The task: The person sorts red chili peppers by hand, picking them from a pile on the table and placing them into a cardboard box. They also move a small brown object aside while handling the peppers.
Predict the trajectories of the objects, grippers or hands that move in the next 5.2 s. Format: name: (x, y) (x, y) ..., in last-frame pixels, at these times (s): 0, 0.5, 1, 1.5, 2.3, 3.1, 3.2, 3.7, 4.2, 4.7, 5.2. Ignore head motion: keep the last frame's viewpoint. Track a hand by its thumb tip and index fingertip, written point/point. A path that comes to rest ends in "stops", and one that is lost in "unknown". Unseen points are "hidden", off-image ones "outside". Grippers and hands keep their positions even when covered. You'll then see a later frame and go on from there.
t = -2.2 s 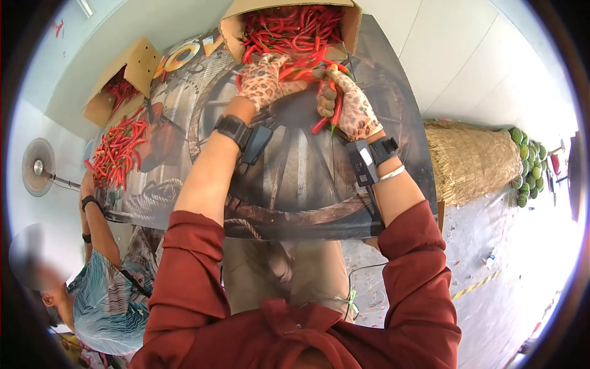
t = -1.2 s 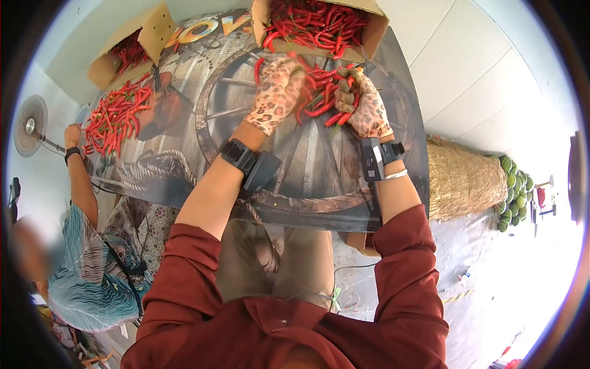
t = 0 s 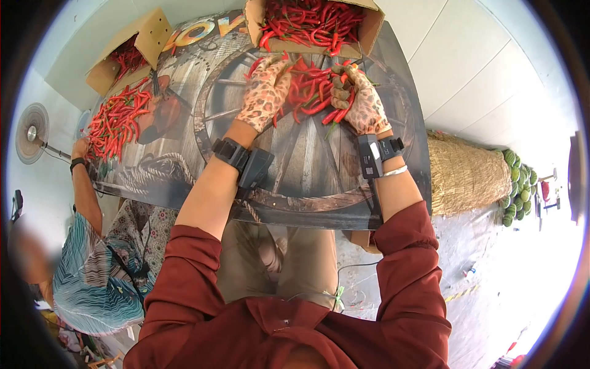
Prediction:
left hand: (285, 73)/(289, 63) (291, 82)/(294, 73) (291, 81)/(293, 73) (293, 84)/(293, 75) (300, 90)/(300, 79) stops
right hand: (350, 68)/(336, 70) (350, 70)/(336, 70) (349, 69)/(335, 70) (349, 70)/(333, 70) (347, 71)/(332, 70) (345, 74)/(332, 72) (344, 73)/(331, 71) (345, 71)/(332, 70) (345, 73)/(330, 72) (345, 77)/(330, 69) (332, 91)/(327, 76)

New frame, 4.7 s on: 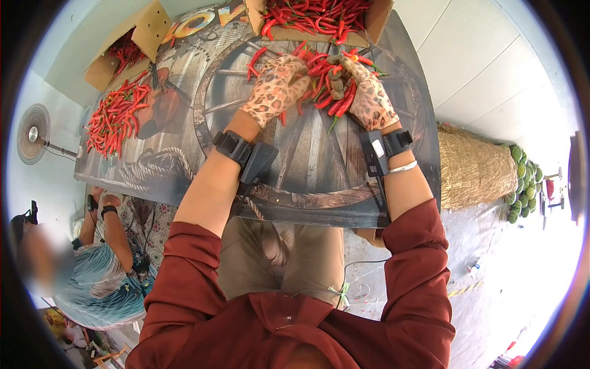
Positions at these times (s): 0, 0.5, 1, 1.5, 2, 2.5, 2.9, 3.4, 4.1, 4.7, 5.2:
loose handful of red chili peppers: (315, 78) (315, 78) (315, 78) (311, 81) (310, 79) (313, 72) (309, 73) (304, 76) (304, 77) (299, 78) (299, 78)
left hand: (305, 79)/(303, 70) (305, 79)/(303, 68) (304, 79)/(303, 69) (299, 71)/(297, 65) (297, 72)/(300, 62) (308, 89)/(298, 58) (298, 83)/(291, 65) (280, 63)/(270, 55) (271, 74)/(269, 61) (249, 87)/(256, 72) (245, 85)/(247, 72)
right hand: (351, 66)/(335, 58) (337, 81)/(331, 65) (348, 64)/(334, 61) (347, 79)/(332, 63) (334, 81)/(331, 68) (335, 83)/(331, 69) (348, 69)/(335, 66) (349, 65)/(332, 63) (346, 71)/(332, 67) (344, 70)/(331, 66) (349, 66)/(332, 65)

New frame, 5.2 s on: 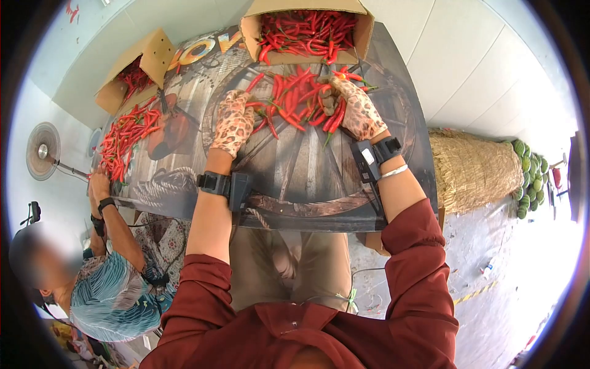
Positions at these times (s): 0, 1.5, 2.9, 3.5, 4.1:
right hand: (338, 83)/(323, 84) (327, 102)/(322, 89) (327, 97)/(321, 88) (332, 83)/(321, 85) (330, 84)/(319, 85)

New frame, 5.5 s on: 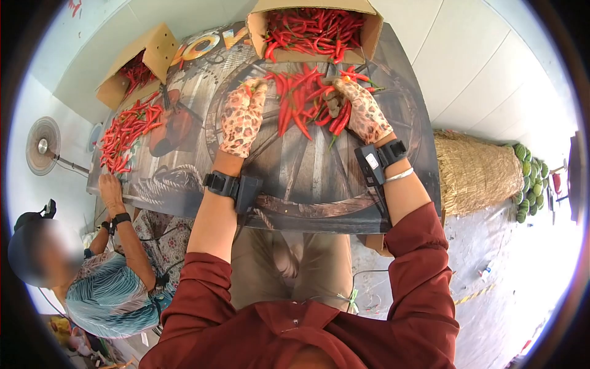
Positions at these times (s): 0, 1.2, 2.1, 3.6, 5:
left hand: (261, 88)/(260, 83) (303, 117)/(280, 93) (297, 123)/(283, 95) stops
right hand: (335, 98)/(328, 86) (337, 90)/(326, 86) (340, 84)/(325, 85) stops

